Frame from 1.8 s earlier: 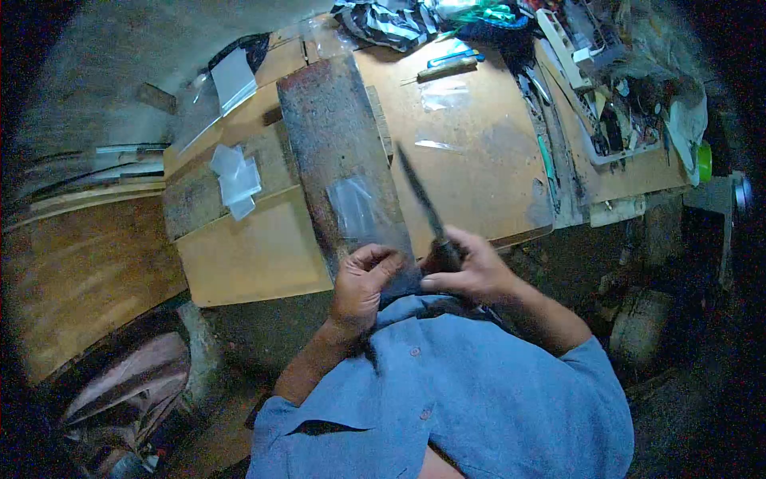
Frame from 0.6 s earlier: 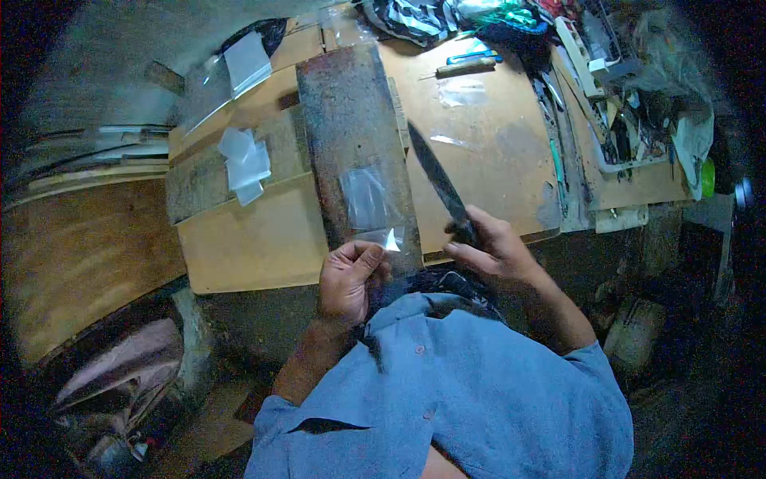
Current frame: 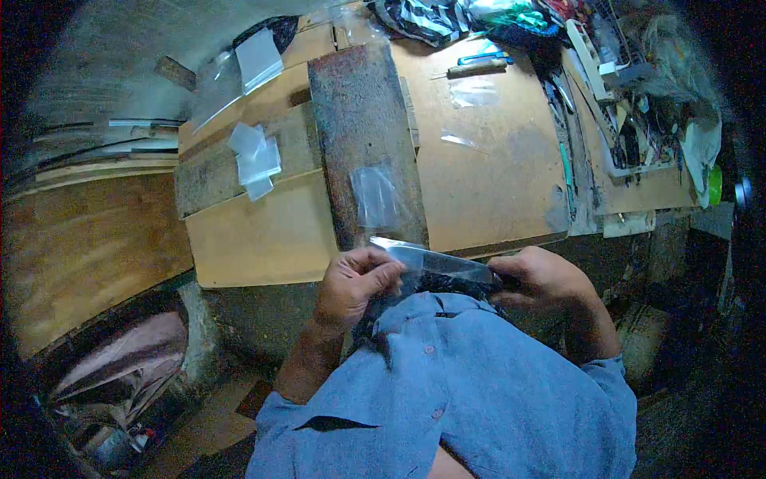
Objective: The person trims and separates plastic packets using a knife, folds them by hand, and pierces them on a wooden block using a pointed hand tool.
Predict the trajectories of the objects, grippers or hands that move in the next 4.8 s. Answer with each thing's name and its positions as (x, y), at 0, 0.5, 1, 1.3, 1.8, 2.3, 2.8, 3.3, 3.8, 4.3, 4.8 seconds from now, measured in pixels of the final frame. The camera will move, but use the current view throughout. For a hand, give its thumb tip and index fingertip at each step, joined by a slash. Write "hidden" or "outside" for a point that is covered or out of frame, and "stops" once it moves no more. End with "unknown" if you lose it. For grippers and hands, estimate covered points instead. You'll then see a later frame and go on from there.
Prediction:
knife with dark handle: (456, 268) (451, 260) (467, 188) (412, 190) (412, 145) (476, 124) (464, 123) (458, 257) (506, 207) (504, 206) (505, 193)
clear plastic packet: (400, 261) (408, 261) (400, 280) (385, 236) (382, 196) hidden hidden hidden hidden hidden hidden
clear plastic packet: (463, 134) (463, 134) (463, 134) (463, 134) (463, 134) (461, 138) (465, 138) (456, 249) (464, 254) (454, 253) (441, 243)
left hand: (397, 267)/(399, 270) (417, 276)/(417, 279) (401, 289)/(402, 292) (400, 256)/(401, 260) (363, 254)/(354, 240) (373, 254)/(365, 239) (390, 256)/(385, 244) (447, 240)/(454, 237) (454, 249)/(461, 249) (433, 245)/(438, 249) (442, 217)/(444, 223)
right hand: (499, 303)/(495, 281) (482, 286)/(476, 267) (483, 229)/(484, 208) (395, 236)/(401, 219) (403, 179)/(414, 166) (474, 151)/(485, 139) (474, 146)/(478, 143) (477, 259)/(472, 248) (485, 249)/(485, 239) (482, 244)/(483, 243) (506, 214)/(513, 204)

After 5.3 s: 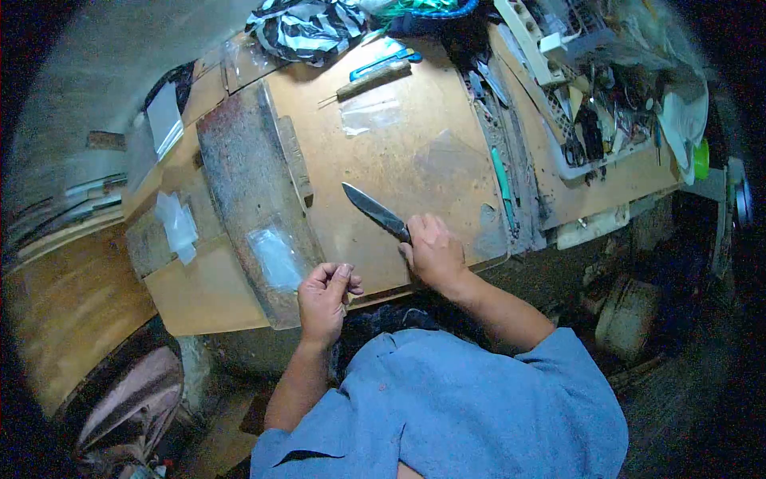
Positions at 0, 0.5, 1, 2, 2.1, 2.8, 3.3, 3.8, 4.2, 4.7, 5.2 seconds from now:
clear plastic packet: hidden hidden hidden hidden hidden hidden (354, 261) (354, 269) (353, 274) (356, 277) (366, 284)
clear plastic packet: (371, 115) (367, 114) (362, 110) (362, 146) (366, 162) (377, 238) (381, 230) stops
left hand: (345, 266)/(351, 270) (342, 271)/(349, 273) (341, 277)/(346, 278) (341, 272)/(347, 275) (345, 269)/(350, 272) (340, 251)/(336, 236) (335, 269)/(346, 275) (335, 275)/(345, 283) (325, 276)/(339, 283) (343, 287)/(346, 289) (337, 281)/(346, 289)
right hand: (406, 246)/(416, 230) (385, 109)/(399, 89) (379, 103)/(385, 95) (380, 129)/(381, 134) (384, 142)/(383, 148) (398, 217)/(396, 216) (389, 256)/(390, 251) (392, 253)/(395, 260) (394, 255)/(396, 262) (394, 262)/(396, 266) (404, 266)/(405, 268)

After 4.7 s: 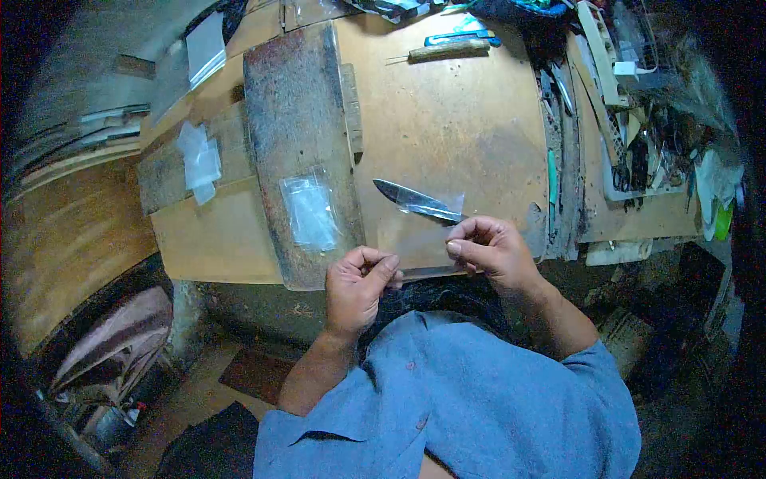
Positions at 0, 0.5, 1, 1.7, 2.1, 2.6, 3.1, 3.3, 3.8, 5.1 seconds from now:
clear plastic packet: (421, 250) (427, 260) (426, 279) (420, 279) (416, 284) (416, 271) (421, 271) (422, 279) (419, 267) (612, 180)
left hand: (391, 258)/(392, 261) (386, 250)/(393, 260) (375, 265)/(386, 277) (391, 292)/(393, 295) (397, 306)/(398, 312) (393, 307)/(393, 311) (386, 297)/(385, 273) (411, 295)/(409, 277) (393, 281)/(392, 284) (378, 264)/(380, 265)
right hand: (454, 241)/(451, 246) (464, 247)/(461, 250) (461, 268)/(455, 259) (449, 248)/(443, 235) (439, 249)/(437, 231) (440, 246)/(439, 229) (448, 241)/(444, 226) (445, 247)/(441, 232) (447, 256)/(446, 257) (634, 183)/(640, 186)

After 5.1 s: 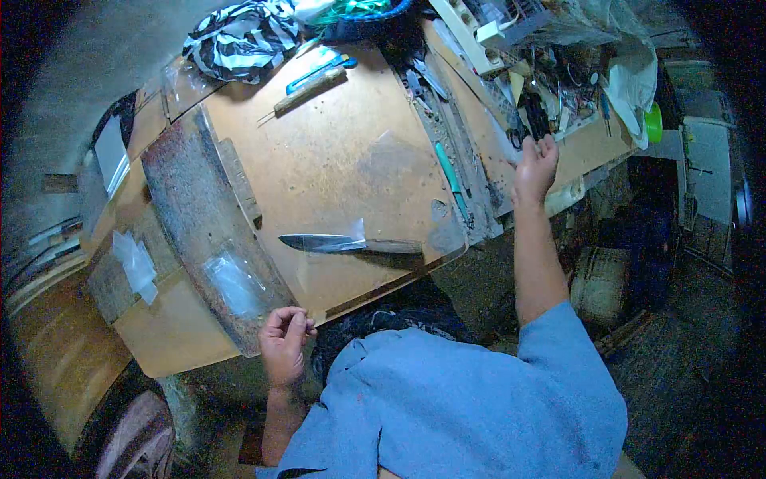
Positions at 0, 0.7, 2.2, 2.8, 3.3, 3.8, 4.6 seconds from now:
clear plastic packet: (395, 162) (395, 162) (384, 178) (341, 289) (338, 282) (339, 287) (329, 288)
left hand: (299, 313)/(303, 312) (297, 318)/(301, 315) (311, 310)/(314, 306) (309, 298)/(320, 293) (305, 300)/(309, 296) (301, 304)/(303, 298) (302, 300)/(302, 282)
right hand: (533, 136)/(542, 136) (407, 162)/(428, 140) (417, 172)/(414, 169) (367, 276)/(364, 276) (361, 274)/(360, 266) (359, 264)/(356, 251) (341, 284)/(335, 278)

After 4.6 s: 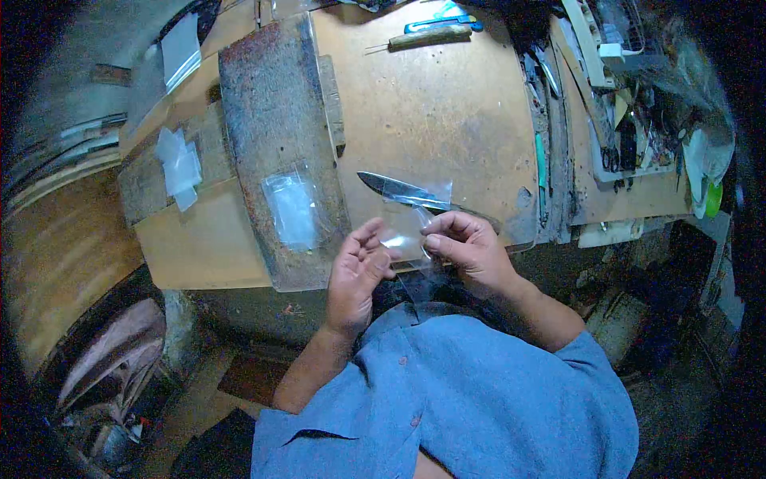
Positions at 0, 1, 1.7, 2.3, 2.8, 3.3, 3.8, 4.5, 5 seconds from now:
clear plastic packet: (420, 194) (420, 194) (420, 194) (420, 194) (420, 194) (409, 193) (397, 182) (394, 262) (415, 281)
clear plastic packet: (406, 242) (387, 255) (382, 258) (378, 259) (361, 256) (363, 254) (369, 254) (366, 241) (380, 271)
left hand: (382, 246)/(383, 227) (375, 257)/(385, 248) (361, 255)/(373, 246) (351, 250)/(364, 239) (343, 258)/(349, 249) (350, 256)/(355, 248) (353, 257)/(358, 248) (381, 270)/(389, 260) (396, 290)/(405, 283)
right hand: (430, 241)/(422, 232) (401, 260)/(408, 261) (400, 256)/(399, 246) (406, 246)/(406, 244) (433, 203)/(445, 175) (421, 202)/(436, 177) (431, 199)/(422, 188) (413, 270)/(400, 254) (404, 255)/(396, 237)

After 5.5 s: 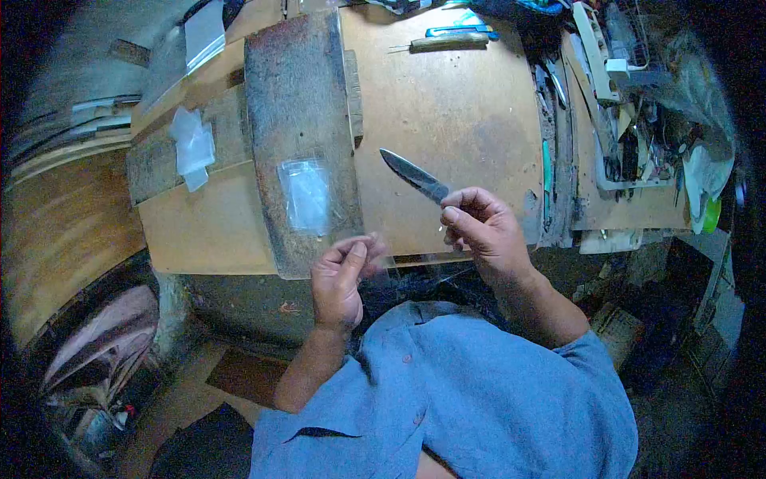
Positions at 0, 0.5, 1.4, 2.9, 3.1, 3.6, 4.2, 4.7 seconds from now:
clear plastic packet: (449, 251) (406, 252) (387, 241) (384, 238) (379, 248) (310, 248) (204, 152) hidden
clear plastic packet: (377, 261) (398, 253) (393, 243) (391, 239) (390, 247) (332, 244) (211, 154) hidden
left hand: (362, 246)/(370, 240) (384, 240)/(394, 233) (385, 241)/(394, 236) (390, 242)/(394, 234) (385, 250)/(387, 240) (332, 247)/(330, 239) (213, 161)/(211, 157) (223, 218)/(216, 213)
right hand: (448, 213)/(446, 208) (411, 235)/(415, 223) (404, 238)/(407, 229) (396, 239)/(398, 231) (404, 231)/(407, 223) (395, 224)/(401, 218) (407, 219)/(413, 213) (501, 167)/(504, 161)

